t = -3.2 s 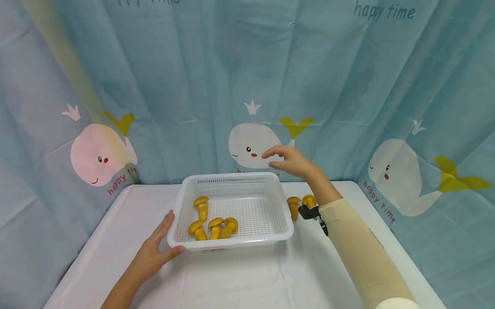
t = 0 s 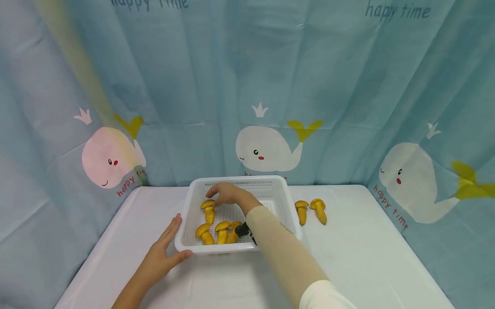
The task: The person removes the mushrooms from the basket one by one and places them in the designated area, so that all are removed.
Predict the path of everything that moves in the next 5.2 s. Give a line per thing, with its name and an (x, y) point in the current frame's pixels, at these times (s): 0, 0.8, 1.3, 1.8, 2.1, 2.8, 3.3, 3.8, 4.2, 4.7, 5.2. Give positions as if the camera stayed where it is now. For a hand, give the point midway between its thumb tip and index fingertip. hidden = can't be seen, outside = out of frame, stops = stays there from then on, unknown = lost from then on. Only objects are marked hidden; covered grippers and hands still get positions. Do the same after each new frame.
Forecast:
yellow toy mushroom: (209, 210) (209, 212) (208, 212) (209, 206) (211, 203) (220, 202) (237, 203) (256, 209) (272, 215) (291, 221) (305, 218)
right hand: (203, 203) (202, 208) (202, 207) (203, 200) (205, 196) (215, 194) (233, 194) (252, 200) (270, 208) (290, 215) (305, 211)

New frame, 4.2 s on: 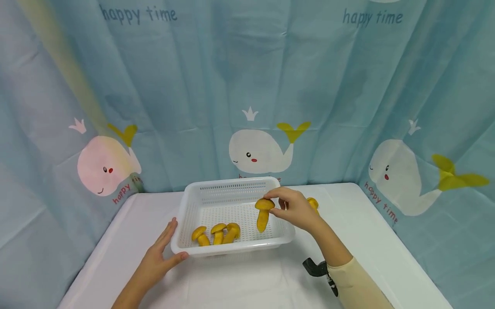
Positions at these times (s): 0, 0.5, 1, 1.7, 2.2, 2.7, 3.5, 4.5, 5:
yellow toy mushroom: (264, 214) (282, 218) (296, 215) (312, 207) (320, 207) (328, 207) stops
right hand: (262, 207) (282, 213) (296, 209) (314, 202) (321, 201) (327, 200) stops

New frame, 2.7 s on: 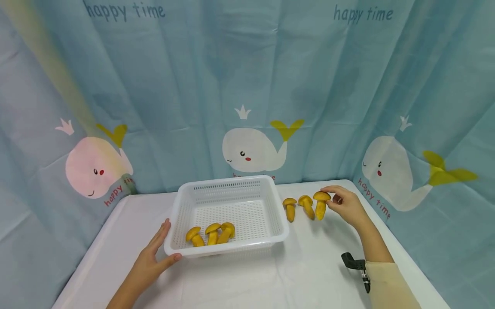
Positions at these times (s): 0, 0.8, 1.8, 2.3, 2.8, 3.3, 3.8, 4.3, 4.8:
right hand: (321, 198) (322, 197) (321, 197) (320, 198) (321, 199) (320, 196) (311, 196) (297, 199) (279, 202)

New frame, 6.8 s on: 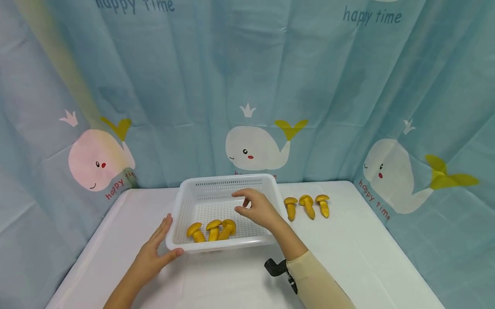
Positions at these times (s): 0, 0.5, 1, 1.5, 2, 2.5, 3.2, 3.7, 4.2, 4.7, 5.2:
yellow toy mushroom: (227, 228) (227, 228) (227, 228) (227, 228) (227, 229) (228, 226) (234, 216) (245, 215) (268, 220) (290, 219) (298, 219)
right hand: (228, 204) (221, 208) (221, 216) (222, 222) (223, 226) (223, 221) (230, 207) (244, 205) (268, 210) (289, 209) (296, 208)

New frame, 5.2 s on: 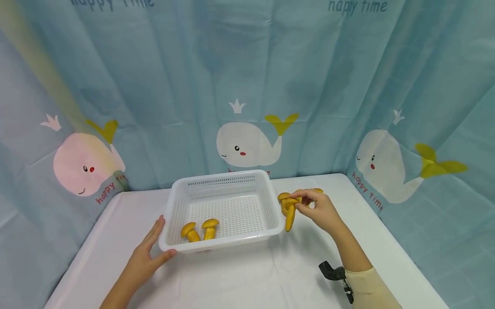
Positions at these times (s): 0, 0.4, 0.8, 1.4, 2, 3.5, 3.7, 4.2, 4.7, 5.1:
yellow toy mushroom: (291, 214) (292, 215) (292, 218) (289, 224) (289, 224) (290, 225) stops
right hand: (289, 203) (289, 206) (288, 207) (285, 213) (283, 215) (288, 217) (290, 217) (292, 221) (291, 220) (291, 215)

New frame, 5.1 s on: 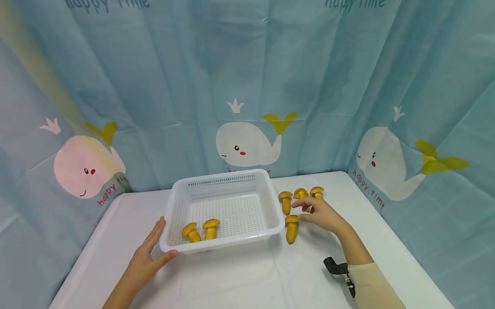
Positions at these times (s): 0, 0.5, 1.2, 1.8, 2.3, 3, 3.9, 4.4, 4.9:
right hand: (291, 214) (286, 203) (253, 198) (225, 202) (204, 209) (201, 215) (205, 226) (206, 226) (204, 222)

